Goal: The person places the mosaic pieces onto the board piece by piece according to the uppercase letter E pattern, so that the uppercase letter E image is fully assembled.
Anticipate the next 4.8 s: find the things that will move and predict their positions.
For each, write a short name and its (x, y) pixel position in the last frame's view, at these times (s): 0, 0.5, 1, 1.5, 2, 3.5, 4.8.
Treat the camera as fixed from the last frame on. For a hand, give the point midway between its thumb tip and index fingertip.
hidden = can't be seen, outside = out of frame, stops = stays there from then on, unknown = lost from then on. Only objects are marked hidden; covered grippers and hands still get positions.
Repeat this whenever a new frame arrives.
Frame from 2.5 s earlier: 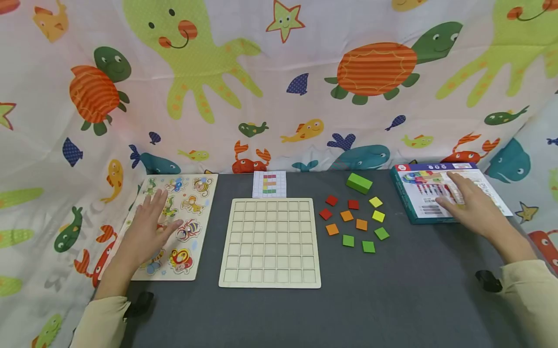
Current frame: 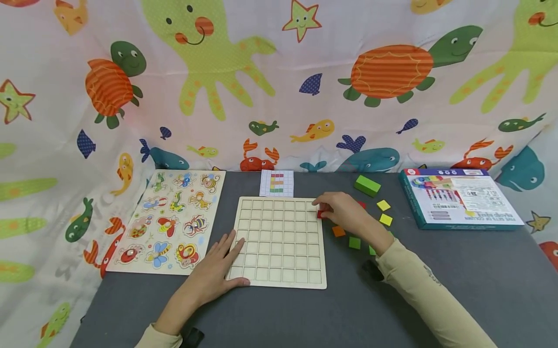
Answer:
red square tile: (321, 214) (285, 216) (269, 213) stops
red square tile: (338, 202) (338, 202) (338, 202) (338, 202) (338, 202) (317, 202) (278, 214)
right hand: (318, 211) (285, 209) (269, 207) (266, 209) (289, 201) (314, 197) (275, 211)

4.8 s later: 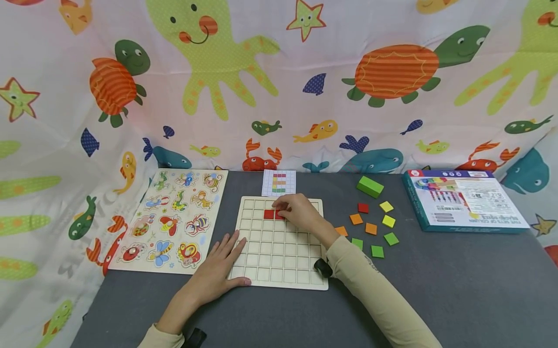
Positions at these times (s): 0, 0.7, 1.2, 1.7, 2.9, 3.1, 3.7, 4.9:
red square tile: (364, 208) (363, 207) (362, 206) (363, 208) (291, 213) stops
right hand: (277, 211) (331, 199) (360, 204) (360, 202) (290, 208) (289, 208) (289, 209) (383, 203)

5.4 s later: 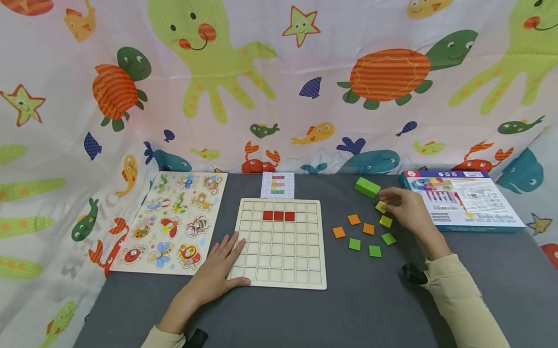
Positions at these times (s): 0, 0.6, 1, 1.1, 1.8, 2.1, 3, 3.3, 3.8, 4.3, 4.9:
yellow square tile: (381, 207) (345, 210) (320, 213) (312, 215) (268, 224) stops
orange square tile: (339, 232) (339, 232) (339, 232) (339, 232) (339, 232) (339, 232) (339, 232) (339, 232) (338, 232) (335, 230) (300, 228)
right hand: (381, 201) (343, 205) (318, 207) (311, 208) (266, 220) (264, 222) (310, 209) (329, 218) (333, 228) (329, 225) (296, 224)

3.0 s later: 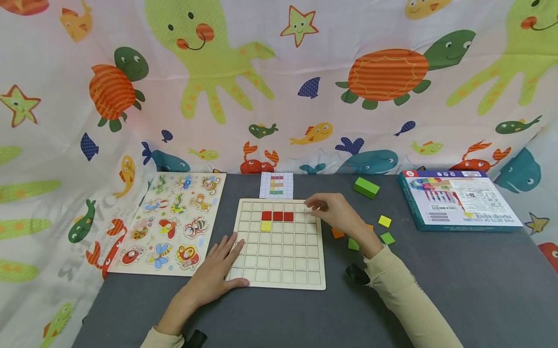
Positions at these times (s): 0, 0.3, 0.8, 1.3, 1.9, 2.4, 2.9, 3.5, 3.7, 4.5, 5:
orange square tile: (337, 233) (337, 233) (337, 232) (334, 231) (299, 228) (268, 234) (264, 237) stops
orange square tile: (352, 219) (352, 219) (352, 219) (352, 219) (352, 219) (352, 219) (352, 219) (352, 219) (352, 219) (351, 219) (333, 221)
right hand: (309, 209) (328, 219) (332, 228) (328, 225) (295, 224) (265, 227) (262, 231) (281, 221) (299, 216) (349, 216) (331, 214)

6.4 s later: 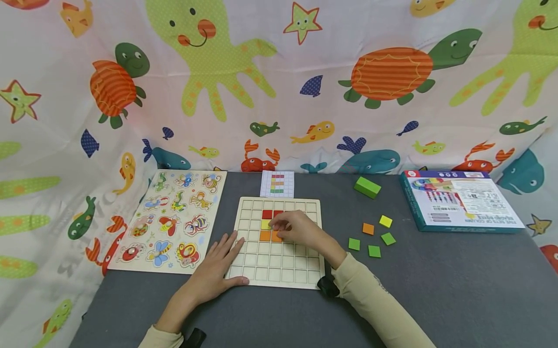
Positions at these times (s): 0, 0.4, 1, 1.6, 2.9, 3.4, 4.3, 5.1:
orange square tile: (368, 229) (368, 229) (368, 229) (368, 229) (295, 233) (289, 236) stops
right hand: (275, 230) (276, 229) (346, 217) (367, 225) (293, 228) (286, 230) (366, 215) (378, 217)

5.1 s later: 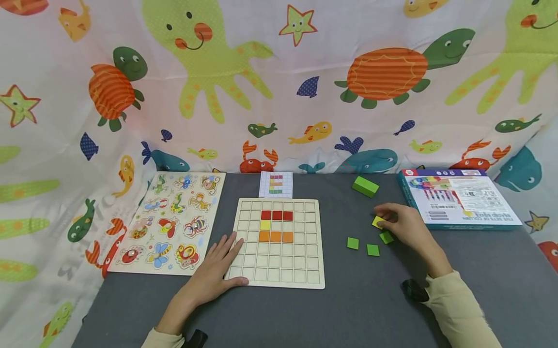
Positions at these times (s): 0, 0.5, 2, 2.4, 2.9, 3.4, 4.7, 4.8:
yellow square tile: (378, 222) (343, 221) (262, 249) stops
green square tile: (353, 244) (353, 244) (353, 244) (353, 244) (353, 244) (353, 243) (296, 240) (290, 243)
right hand: (376, 216) (341, 214) (261, 243) (271, 236) (342, 225) (351, 237) (293, 235) (287, 238)

